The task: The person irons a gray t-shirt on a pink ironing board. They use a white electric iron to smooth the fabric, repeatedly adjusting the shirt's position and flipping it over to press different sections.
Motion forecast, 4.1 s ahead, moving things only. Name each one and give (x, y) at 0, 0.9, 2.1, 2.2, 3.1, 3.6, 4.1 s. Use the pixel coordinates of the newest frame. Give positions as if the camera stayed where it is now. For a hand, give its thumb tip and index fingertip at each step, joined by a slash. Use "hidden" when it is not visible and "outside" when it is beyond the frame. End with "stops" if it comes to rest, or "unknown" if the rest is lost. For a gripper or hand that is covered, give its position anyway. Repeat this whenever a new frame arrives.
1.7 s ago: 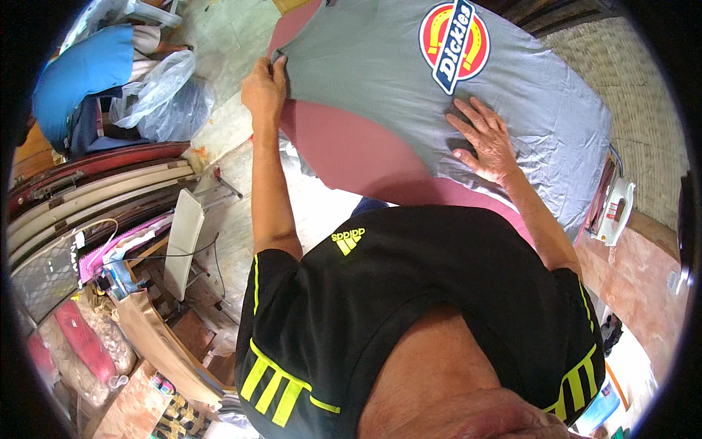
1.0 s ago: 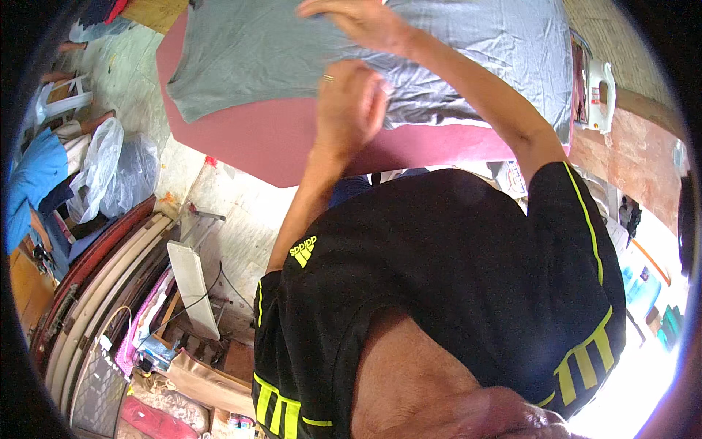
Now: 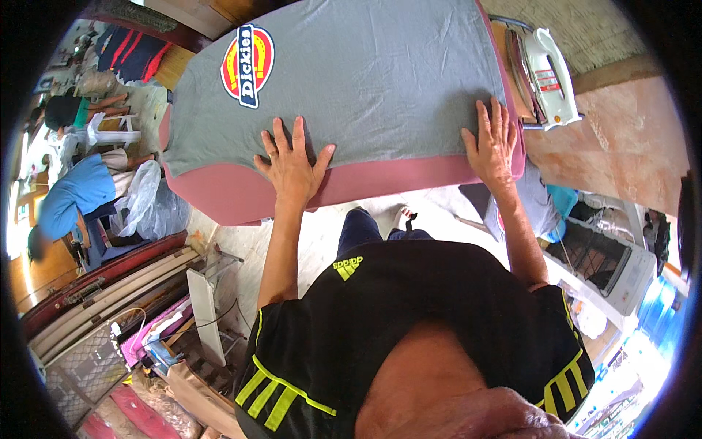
gray Dickies t-shirt: (335, 86) (322, 87) (339, 78) (333, 75) (332, 86) (347, 93) (332, 113)
left hand: (331, 145)/(300, 116) (215, 93)/(199, 82) (174, 158)/(170, 163) (178, 158)/(164, 167) (286, 176)/(277, 177) (281, 184)/(273, 189) (272, 186)/(269, 188)
right hand: (461, 124)/(478, 95) (373, 31)/(373, 4) (328, 99)/(311, 76) (312, 162)/(294, 145) (392, 102)/(380, 81) outside (474, 19)/(480, 8)

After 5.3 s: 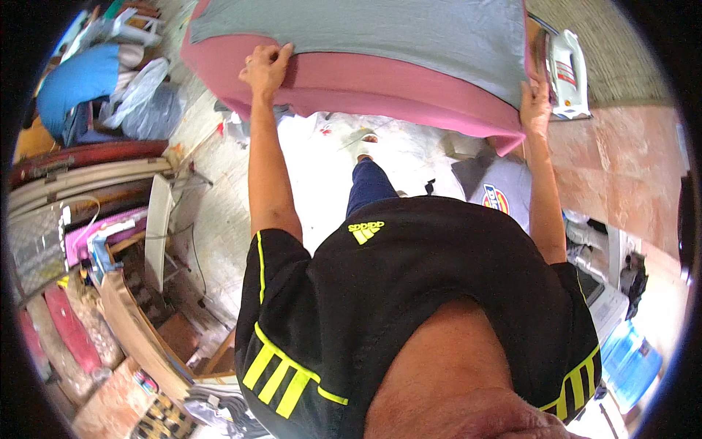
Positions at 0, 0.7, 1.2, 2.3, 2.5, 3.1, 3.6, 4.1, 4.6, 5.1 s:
gray Dickies t-shirt: (373, 16) (385, 10) (375, 9) (363, 4) (370, 11) stops
white electric iron: (564, 75) (564, 75) (564, 75) (564, 75) (564, 75) (564, 75) (558, 77) (545, 56) (347, 20) (333, 34)
left hand: (290, 48)/(281, 54) (291, 57)/(281, 63) (297, 60)/(286, 70) (198, 32)/(185, 40) (266, 22)/(253, 14) (304, 63)/(299, 45) (435, 90)/(432, 62) (396, 72)/(384, 49) (293, 60)/(286, 64) (294, 66)/(291, 66)
right hand: (520, 84)/(532, 73) (520, 115)/(517, 108) (384, 58)/(376, 46) (351, 80)/(330, 57) (352, 79)/(332, 57) (450, 48)/(461, 22) (567, 69)/(580, 67) (551, 38)/(553, 35) (335, 13)/(350, 8) (314, 18)/(335, 17)

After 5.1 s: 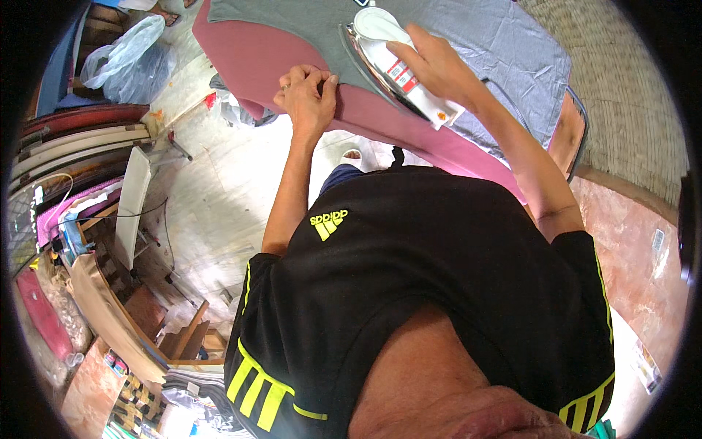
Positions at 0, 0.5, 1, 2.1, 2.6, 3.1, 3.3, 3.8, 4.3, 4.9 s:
white electric iron: (398, 69) (369, 70) (377, 82) (478, 45) (494, 22) (507, 44) (498, 69) (507, 82) (417, 60) (500, 6)
left hand: (336, 80)/(330, 78) (339, 87)/(331, 86) (338, 87)/(331, 86) (428, 97)/(420, 52) (422, 117)/(428, 77) (411, 111)/(413, 96) (386, 90)/(375, 70) (355, 75)/(339, 53) (340, 80)/(316, 56) (467, 105)/(463, 65)
right hand: (387, 47)/(404, 48) (366, 50)/(382, 53) (378, 62)/(392, 65) (485, 29)/(491, 28) (495, 10)/(501, 9) outside (487, 44)/(492, 43) (493, 58)/(499, 51) (395, 44)/(410, 34) outside

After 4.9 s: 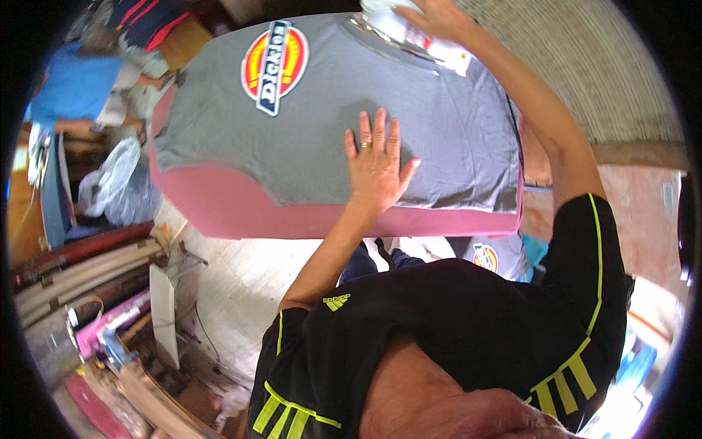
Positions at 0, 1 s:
white electric iron: (412, 35) (505, 82)
left hand: (421, 163)/(402, 122) (458, 237)/(476, 208)
right hand: (409, 11)/(418, 4) (505, 40)/(511, 44)

